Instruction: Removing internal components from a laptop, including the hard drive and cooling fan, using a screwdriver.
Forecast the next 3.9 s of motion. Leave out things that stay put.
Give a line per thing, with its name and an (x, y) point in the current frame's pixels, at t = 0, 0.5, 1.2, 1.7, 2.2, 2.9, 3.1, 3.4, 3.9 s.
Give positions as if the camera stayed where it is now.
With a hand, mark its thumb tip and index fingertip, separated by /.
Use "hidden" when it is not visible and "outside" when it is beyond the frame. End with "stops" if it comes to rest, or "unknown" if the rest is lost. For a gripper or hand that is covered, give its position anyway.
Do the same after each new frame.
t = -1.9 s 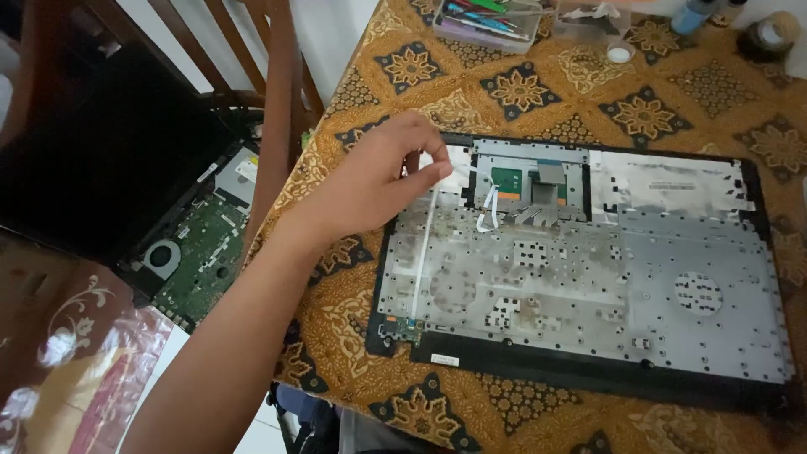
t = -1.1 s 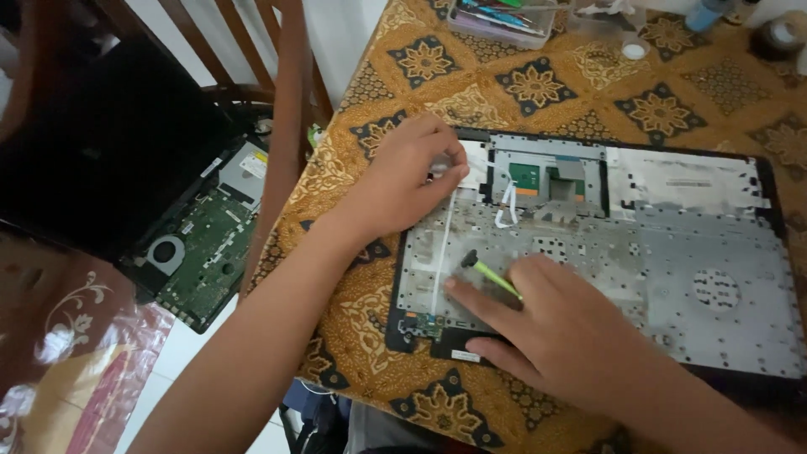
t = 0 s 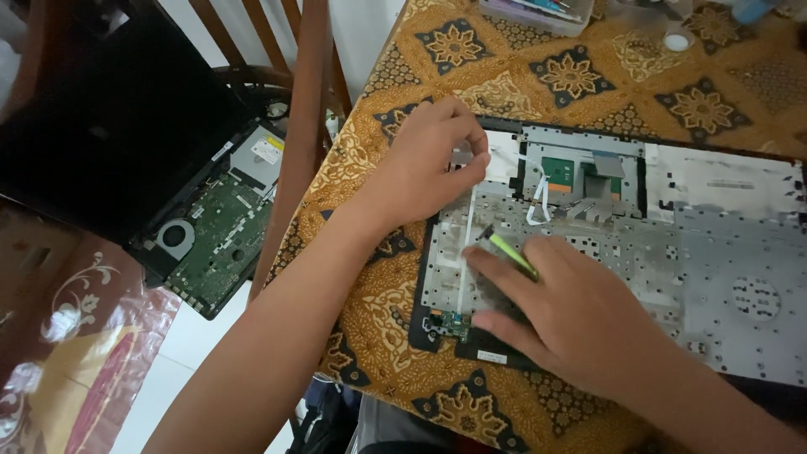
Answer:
laptop top case with metal keyboard backplate: (627, 256) (627, 256) (627, 256) (627, 256) (617, 267) (607, 269) (619, 273) (628, 273) (620, 268)
green screwdriver with black cap: (511, 252) (521, 232) outside (797, 298) (794, 308) outside outside outside outside
left hand: (490, 156)/(484, 161) (487, 152)/(481, 153) (445, 139)/(440, 143) (457, 230)/(501, 233) (403, 152)/(424, 134) (395, 134)/(413, 99) (408, 120)/(393, 150) (432, 115)/(402, 169) (424, 95)/(403, 159)
right hand: (480, 316)/(466, 257) (489, 287)/(475, 232) (767, 275)/(777, 269) (706, 321)/(721, 301) (707, 335)/(706, 320) (738, 392)/(762, 408) (738, 374)/(793, 390) (746, 360)/(799, 388) (764, 349)/outside

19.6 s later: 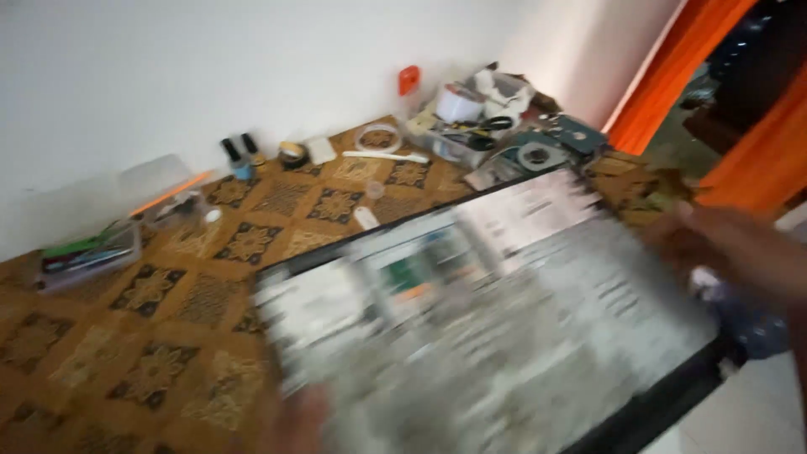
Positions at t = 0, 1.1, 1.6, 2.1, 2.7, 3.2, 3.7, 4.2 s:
laptop top case with metal keyboard backplate: (492, 328) (648, 260) (635, 244) (625, 234) (648, 251) (640, 260) (641, 264) (638, 266)
green screwdriver with black cap: hidden (725, 158) (720, 146) (726, 154) (744, 154) (743, 154) (737, 154) hidden
clear plastic tub with tape and scissors: (464, 120) (464, 120) (464, 120) (464, 120) (464, 120) (471, 107) stops
left hand: (349, 365)/(342, 365) (560, 292)/(544, 299) (550, 276)/(534, 281) (533, 279)/(535, 274) (496, 233)/(503, 222) (482, 150)/(451, 118) (471, 151)/(438, 118) (469, 152)/(448, 121)
right hand: (676, 206)/(647, 236) (685, 173)/(709, 173) (677, 165)/(693, 170) (681, 172)/(701, 174) (697, 171)/(719, 176) (691, 172)/(711, 180) (682, 173)/(709, 177) (683, 175)/(702, 179)

